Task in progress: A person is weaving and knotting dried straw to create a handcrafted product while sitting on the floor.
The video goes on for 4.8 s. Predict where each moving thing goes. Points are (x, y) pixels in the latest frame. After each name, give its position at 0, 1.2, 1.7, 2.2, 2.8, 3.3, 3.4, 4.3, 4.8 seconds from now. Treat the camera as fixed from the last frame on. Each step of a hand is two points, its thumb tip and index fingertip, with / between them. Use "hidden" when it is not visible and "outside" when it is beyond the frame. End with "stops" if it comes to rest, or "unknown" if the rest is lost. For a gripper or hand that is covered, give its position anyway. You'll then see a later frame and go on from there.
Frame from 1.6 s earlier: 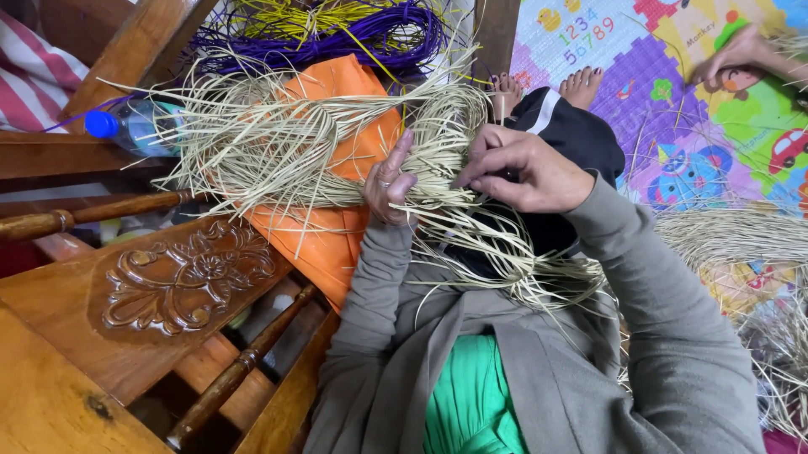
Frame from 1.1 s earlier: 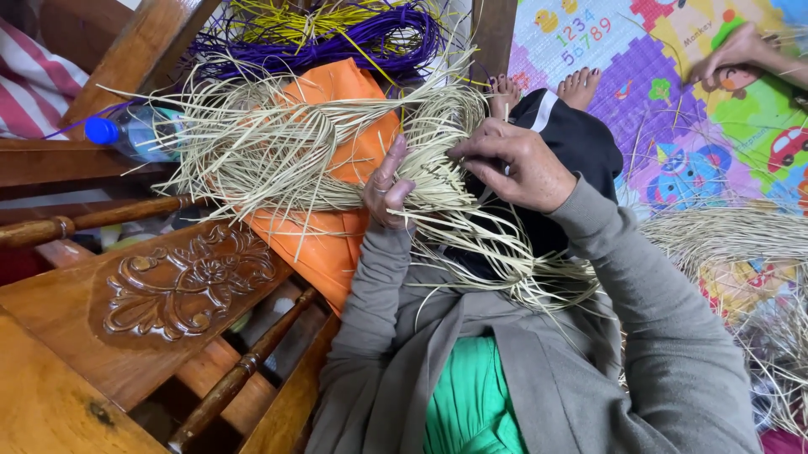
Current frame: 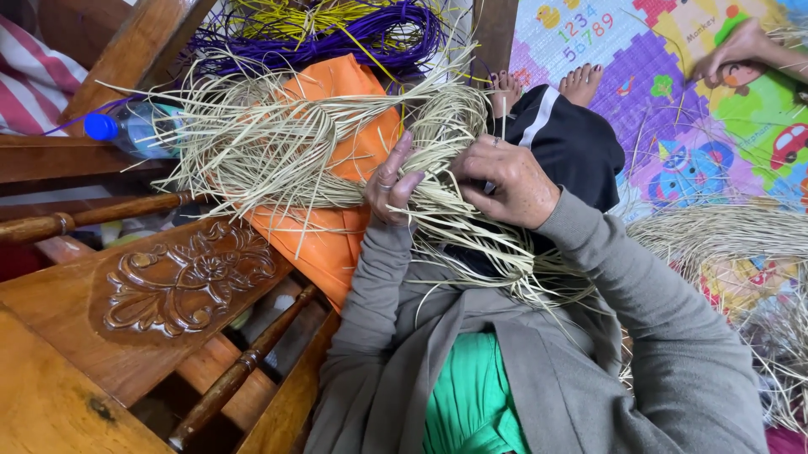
left hand: (420, 174)/(423, 169) (417, 191)/(419, 174) (412, 182)/(416, 174) (414, 178)/(417, 173) (427, 170)/(419, 173) (429, 166)/(419, 176) (427, 168)/(417, 176) (433, 167)/(423, 172) (431, 187)/(407, 152)
right hand: (456, 182)/(456, 182) (472, 181)/(451, 152) (465, 178)/(460, 169) (464, 165)/(456, 163) (464, 171)/(462, 174) (466, 172)/(461, 177) (466, 179)/(463, 181) (463, 172)/(458, 166) (490, 139)/(487, 141)

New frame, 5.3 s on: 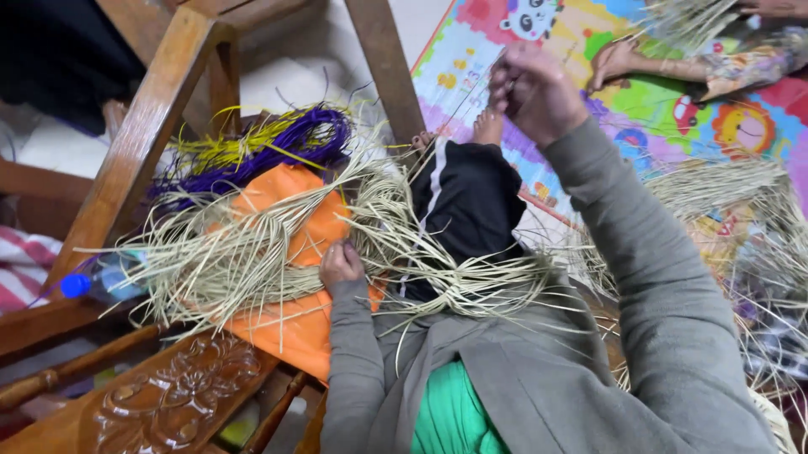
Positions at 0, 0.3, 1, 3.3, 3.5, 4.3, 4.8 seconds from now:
partly woven straw piece: (376, 233) (375, 234) (416, 264) stops
single straw strand: (461, 107) (498, 96) (672, 45) hidden hidden (558, 226) (568, 177)
left hand: (348, 248)/(346, 244) (345, 249)/(345, 251) (327, 204)/(304, 176) (383, 34)/(369, 15) (576, 115)/(581, 86) (573, 178)/(589, 151) (563, 180)/(567, 176)

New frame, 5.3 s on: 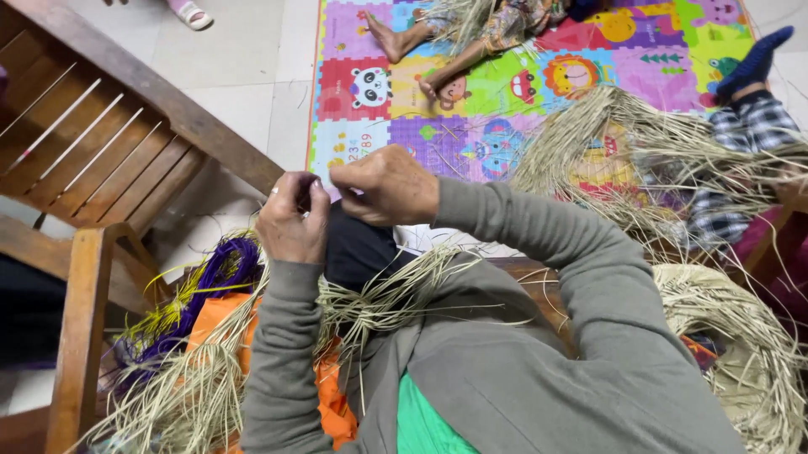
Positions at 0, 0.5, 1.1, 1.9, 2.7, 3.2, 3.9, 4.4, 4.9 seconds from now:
single straw strand: (328, 192) (325, 177) (321, 169) (318, 209) (297, 216) (274, 250) (372, 162) (340, 215) (334, 212)
left hand: (319, 183)/(315, 181) (265, 202)/(263, 203) (190, 262)/(189, 262) (318, 213)/(315, 204) (190, 238)/(190, 236) (100, 336)/(99, 333) (237, 252)/(236, 250) (336, 213)/(338, 208) (340, 221)/(340, 217)
right hand: (346, 187)/(344, 191) (375, 166)/(379, 172) (435, 99)/(431, 101) (321, 204)/(330, 212) (388, 202)/(389, 211) (433, 184)/(438, 189) (389, 166)/(387, 167) (341, 222)/(341, 216) (338, 214)/(333, 211)

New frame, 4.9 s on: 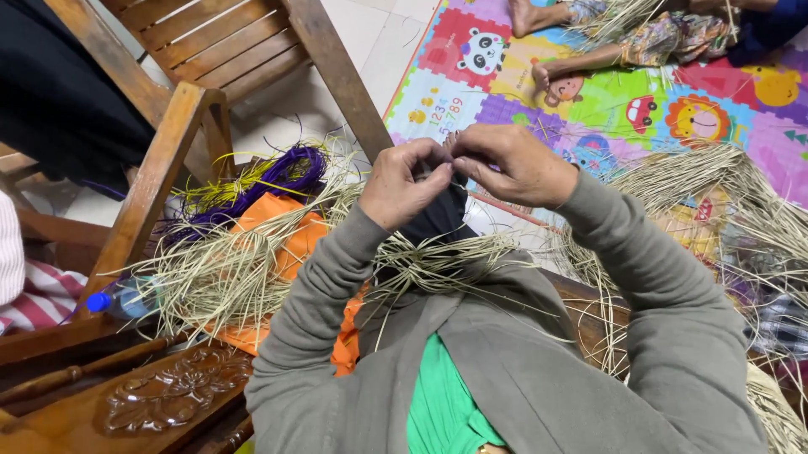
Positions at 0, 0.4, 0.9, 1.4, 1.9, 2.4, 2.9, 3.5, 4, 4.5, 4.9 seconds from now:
single straw strand: (451, 161) (446, 161) (455, 137) (479, 112) (561, 84) (510, 197) (535, 211) (527, 191) (513, 184) (490, 177) (522, 155)
left hand: (448, 173)/(448, 169) (426, 166)/(425, 164) (384, 161)/(384, 161) (345, 159)/(343, 158) (327, 152)/(317, 136) (509, 208)/(517, 196) (530, 216)/(535, 205) (457, 142)/(467, 135) (420, 122)/(425, 110) (398, 104)/(397, 95) (445, 124)/(457, 113)
right hand: (460, 163)/(455, 159) (470, 155)/(476, 162) (534, 120)/(537, 121) (632, 68)/(630, 69) (629, 80)/(629, 83) (513, 197)/(512, 208) (549, 217)/(546, 220) (600, 259)/(599, 261) (623, 278)/(620, 281) (625, 277)/(618, 284) (636, 204)/(621, 202)

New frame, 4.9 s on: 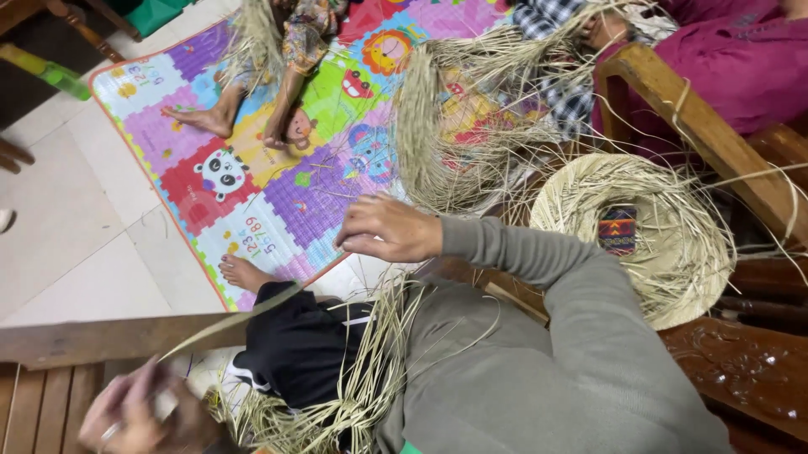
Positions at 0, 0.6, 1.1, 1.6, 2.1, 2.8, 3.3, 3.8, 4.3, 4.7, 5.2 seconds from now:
single straw strand: (240, 319) (264, 325) (251, 334) (249, 320) (252, 333) (269, 333) (278, 341) (256, 378) (228, 410) (237, 371) (215, 395)
left hand: (160, 373)/(156, 360) (239, 327)/(245, 318) (254, 347)/(261, 339) (262, 349)/(266, 346) (266, 358)/(271, 358) (294, 382)/(298, 382) (290, 442)/(289, 445) outside outside (244, 394)/(250, 390) (222, 410)/(210, 403)
right hand: (347, 248)/(345, 248) (283, 322)/(284, 321) (254, 338)/(255, 337) (247, 325)/(247, 324) (239, 313)/(238, 311) (240, 287)/(241, 284) (258, 251)/(259, 254) (279, 230)/(280, 232) (291, 223)/(296, 223) (246, 378)/(242, 376) (236, 388)/(242, 388)

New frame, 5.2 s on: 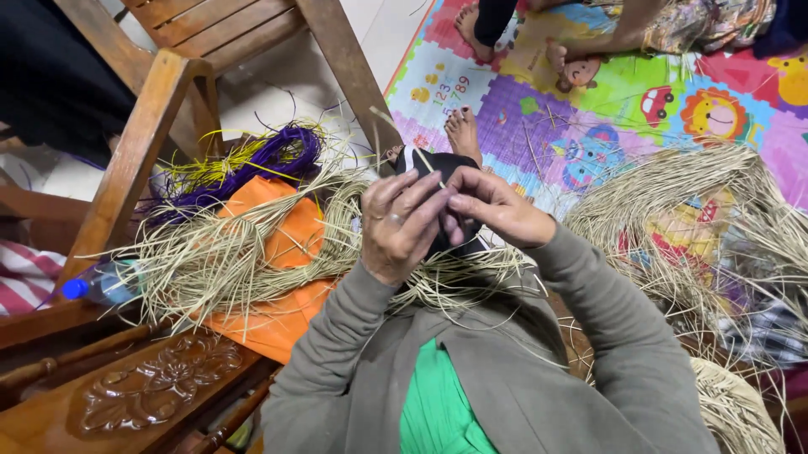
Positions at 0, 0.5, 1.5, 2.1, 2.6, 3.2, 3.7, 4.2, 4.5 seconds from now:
single straw strand: (442, 185) (411, 190) (361, 196) (359, 209) (412, 176) (418, 196) (407, 175) (467, 156) (415, 220)
left hand: (440, 202)/(450, 191) (406, 185)/(408, 184) (260, 173)/(262, 172) (203, 202)/(200, 202) (178, 212)/(179, 212) (406, 199)/(402, 192) unknown
right hand: (450, 199)/(446, 202) (422, 191)/(421, 195) (455, 224)/(455, 233) (531, 221)/(534, 228) (524, 200)/(523, 200) (437, 195)/(438, 198) (495, 190)/(501, 186) (531, 193)/(531, 180) (461, 280)/(457, 256)

